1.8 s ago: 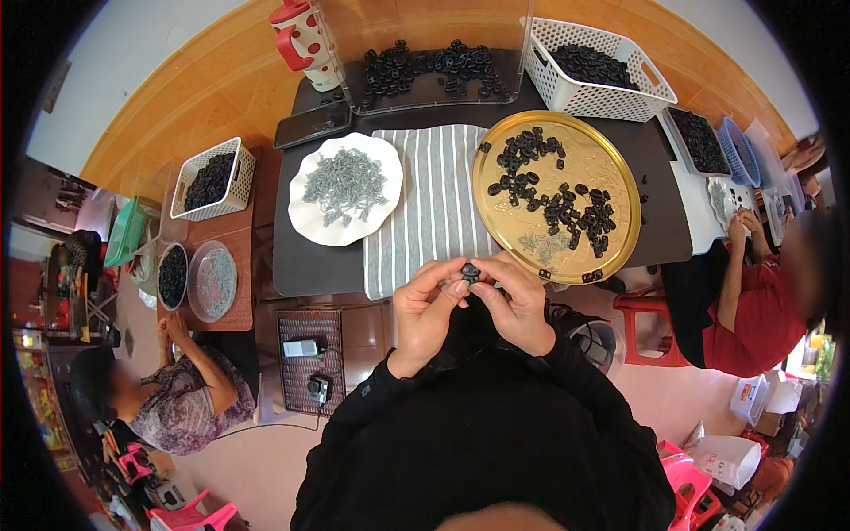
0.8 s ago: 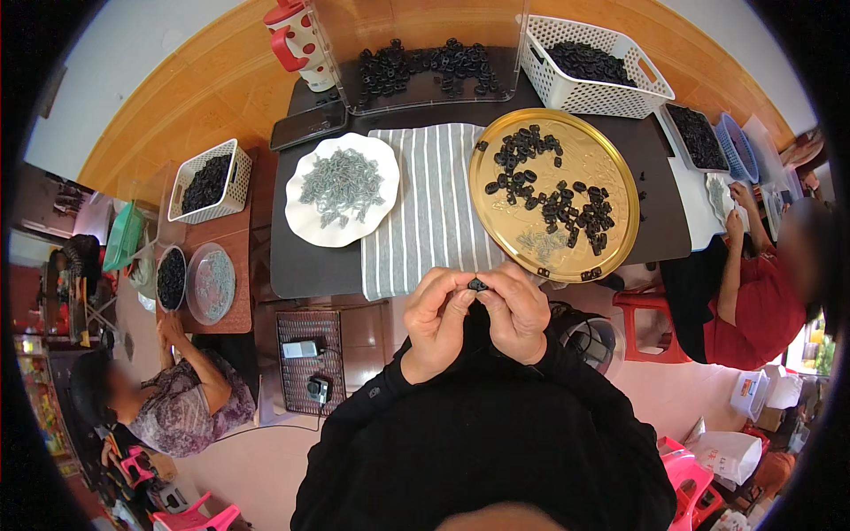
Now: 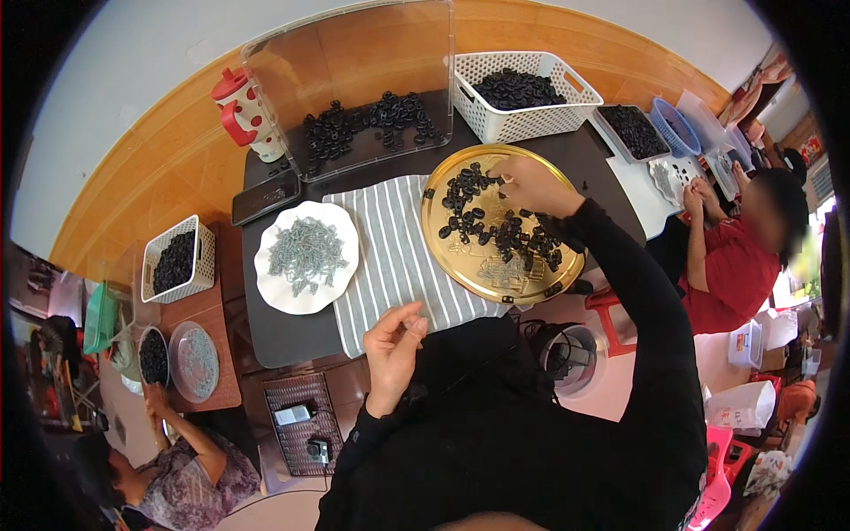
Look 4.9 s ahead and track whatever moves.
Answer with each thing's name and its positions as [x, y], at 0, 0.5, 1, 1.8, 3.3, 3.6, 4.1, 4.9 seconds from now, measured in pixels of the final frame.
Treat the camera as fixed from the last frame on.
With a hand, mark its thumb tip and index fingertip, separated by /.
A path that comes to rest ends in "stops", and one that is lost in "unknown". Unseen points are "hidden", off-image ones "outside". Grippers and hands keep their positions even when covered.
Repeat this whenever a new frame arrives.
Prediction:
small black plastic insert: hidden hidden hidden hidden [423, 290] [423, 290] [423, 290] [442, 295]
small metal wire spring: hidden hidden hidden hidden [521, 276] [519, 273] [526, 265] [499, 289]
left hand: [421, 322]/[420, 303] [419, 320]/[419, 301] [432, 308]/[431, 289] [416, 299]/[419, 289] [494, 296]/[496, 282] [515, 275]/[519, 269] [416, 283]/[414, 272] [436, 299]/[438, 291]
right hand: [501, 185]/[492, 171] [494, 222]/[490, 214] [519, 197]/[518, 204] [481, 302]/[481, 298] [529, 268]/[528, 273] [523, 272]/[520, 279] [529, 269]/[532, 267] [504, 286]/[506, 285]

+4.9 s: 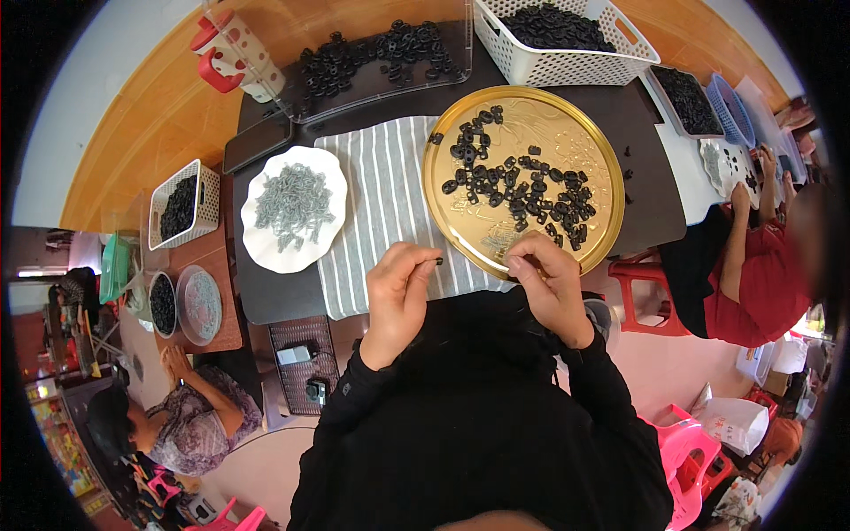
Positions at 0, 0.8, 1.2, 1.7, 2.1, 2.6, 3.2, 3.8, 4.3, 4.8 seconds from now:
small black plastic insert: [438, 262] [447, 287] [448, 287] [443, 285] [451, 290] [452, 278] [438, 276] [389, 281] [393, 288] [412, 296]
small metal wire spring: [506, 263] [450, 281] [444, 283] [441, 280] [443, 278] [446, 276] [431, 273] [383, 278] [388, 285] [408, 291]
left hand: [432, 264]/[435, 256] [436, 285]/[445, 262] [437, 284]/[438, 260] [435, 282]/[440, 268] [442, 296]/[449, 286] [439, 280]/[444, 267] [428, 278]/[430, 258] [383, 283]/[381, 265] [388, 288]/[386, 270] [405, 298]/[404, 270]
right hand: [513, 260]/[515, 260] [460, 280]/[463, 279] [466, 280]/[459, 269] [453, 286]/[451, 280] [462, 295]/[465, 292] [548, 207]/[551, 202] [536, 218]/[541, 206] [446, 271]/[444, 261] [443, 254]/[429, 244] [433, 272]/[423, 264]

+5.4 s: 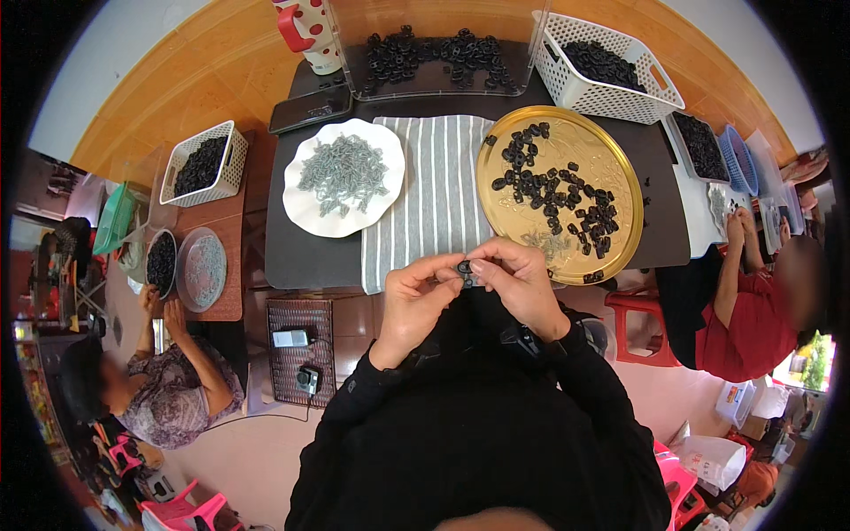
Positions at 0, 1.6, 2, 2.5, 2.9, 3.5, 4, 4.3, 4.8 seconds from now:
black oval plastic shell: [465, 268] [468, 271] [469, 275] [483, 274] [645, 38] hidden hidden hidden hidden
black oval plastic shell: hidden hidden hidden hidden hidden hidden [523, 243] [508, 263] [475, 257]
left hand: [457, 284]/[462, 256] [460, 282]/[465, 260] [464, 286]/[466, 264] [476, 286]/[479, 262] [469, 279]/[472, 255] [460, 278]/[464, 259] [489, 272]/[494, 250] [503, 276]/[508, 249] [471, 269]/[482, 250]
right hand: [474, 263]/[469, 262] [475, 282]/[474, 259] [475, 285]/[474, 264] [492, 281]/[483, 269] [637, 81]/[632, 75] [540, 145]/[542, 140] [531, 247]/[527, 239] [516, 269]/[512, 260] [549, 254]/[549, 251]

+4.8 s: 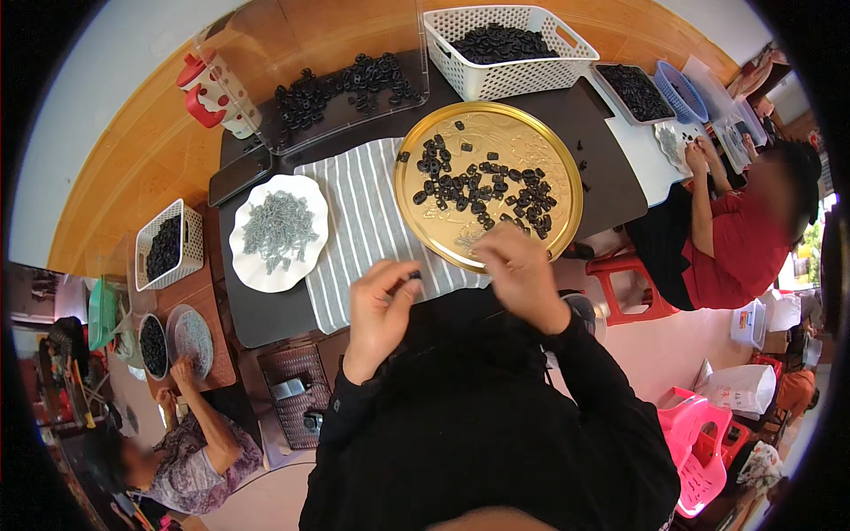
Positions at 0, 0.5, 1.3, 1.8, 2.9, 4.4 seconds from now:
small metal wire spring: hidden [512, 234] [497, 250] [491, 243] [487, 240] [471, 264]
left hand: [412, 287]/[417, 267] [411, 283]/[412, 262] [488, 256]/[491, 243] [487, 240]/[488, 247] [479, 237]/[477, 245] [460, 267]/[464, 264]
right hand: [485, 251]/[482, 248] [525, 235]/[521, 230] [503, 255]/[507, 253] [502, 245]/[502, 242] [510, 246]/[514, 238] [514, 226]/[512, 214]

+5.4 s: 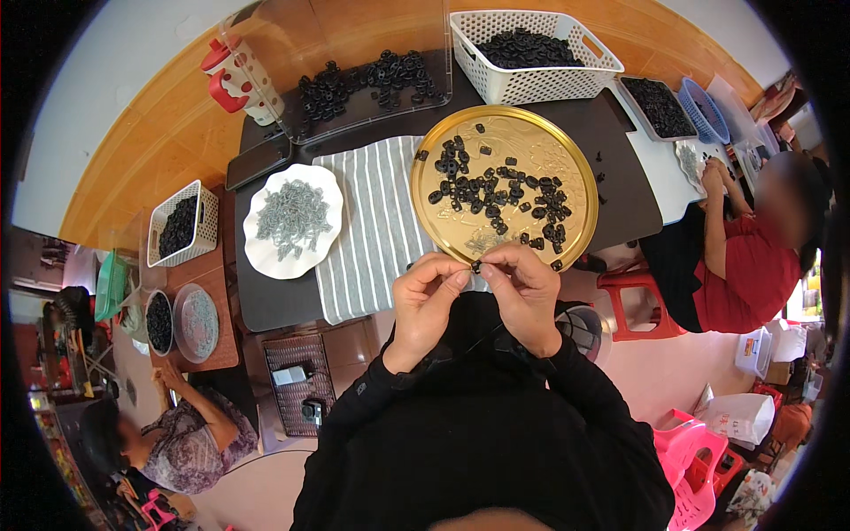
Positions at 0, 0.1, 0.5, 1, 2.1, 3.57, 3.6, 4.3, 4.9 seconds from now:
black oval plastic shell: [410, 267] [410, 267] [410, 267] [410, 267] [417, 273] [415, 266] [415, 266] [391, 264] [405, 265]
small black plastic insert: [477, 265] [476, 266] [475, 268] [475, 267] [467, 284] [424, 283] [424, 283] [436, 281] [444, 278]
small metal wire spring: [471, 269] [472, 270] [473, 273] hidden [472, 276] [428, 277] [428, 277] [440, 275] [448, 272]
right hand: [487, 268]/[486, 261] [485, 270]/[486, 263] [485, 270]/[487, 270] [484, 268]/[481, 256] [475, 280]/[475, 272] [430, 280]/[430, 278] [431, 278]/[432, 276] [444, 279]/[444, 275] [453, 277]/[454, 273]

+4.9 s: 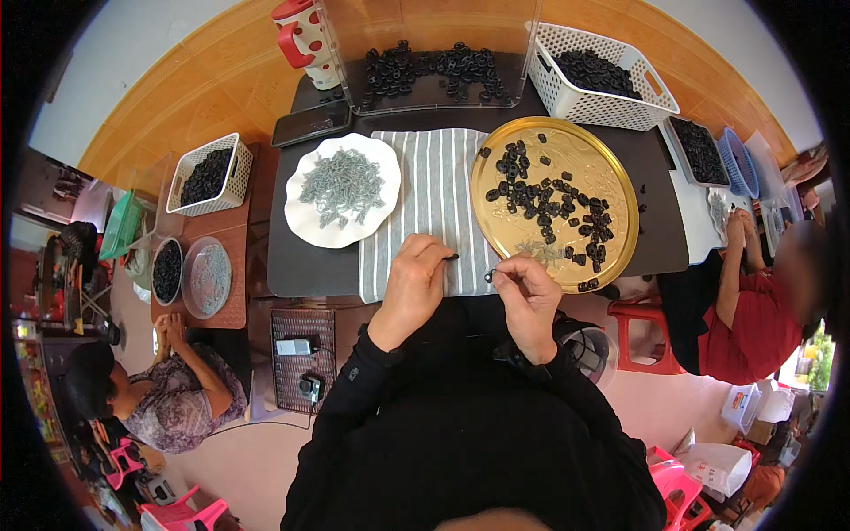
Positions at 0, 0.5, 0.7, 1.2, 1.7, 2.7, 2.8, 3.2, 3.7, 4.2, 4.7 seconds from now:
black oval plastic shell: [452, 256] [445, 265] [447, 264] [451, 258] [457, 264] [468, 269] [469, 269] [466, 273] [468, 276] [467, 282] [470, 285]
small black plastic insert: [489, 276] [488, 278] [485, 280] [477, 280] [469, 281] [466, 274] [466, 274] hidden hidden hidden hidden
small metal wire spring: [494, 271] [493, 273] [490, 274] [483, 275] [474, 276] hidden hidden hidden hidden hidden hidden
left hand: [438, 261]/[449, 248] [444, 272]/[439, 259] [445, 265]/[444, 253] [450, 266]/[449, 252] [451, 271]/[452, 256] [468, 283]/[464, 262] [469, 282]/[465, 262] [460, 282]/[460, 262] [464, 289]/[462, 263] [464, 294]/[465, 275] [468, 294]/[469, 276]
right hand: [497, 276]/[500, 272] [498, 276]/[498, 273] [494, 277]/[494, 274] [486, 278]/[486, 275] [476, 278]/[477, 275] [480, 275]/[482, 273] [483, 274]/[483, 273] [478, 283]/[472, 261] [476, 287]/[473, 266] [473, 290]/[473, 275] [481, 289]/[482, 279]

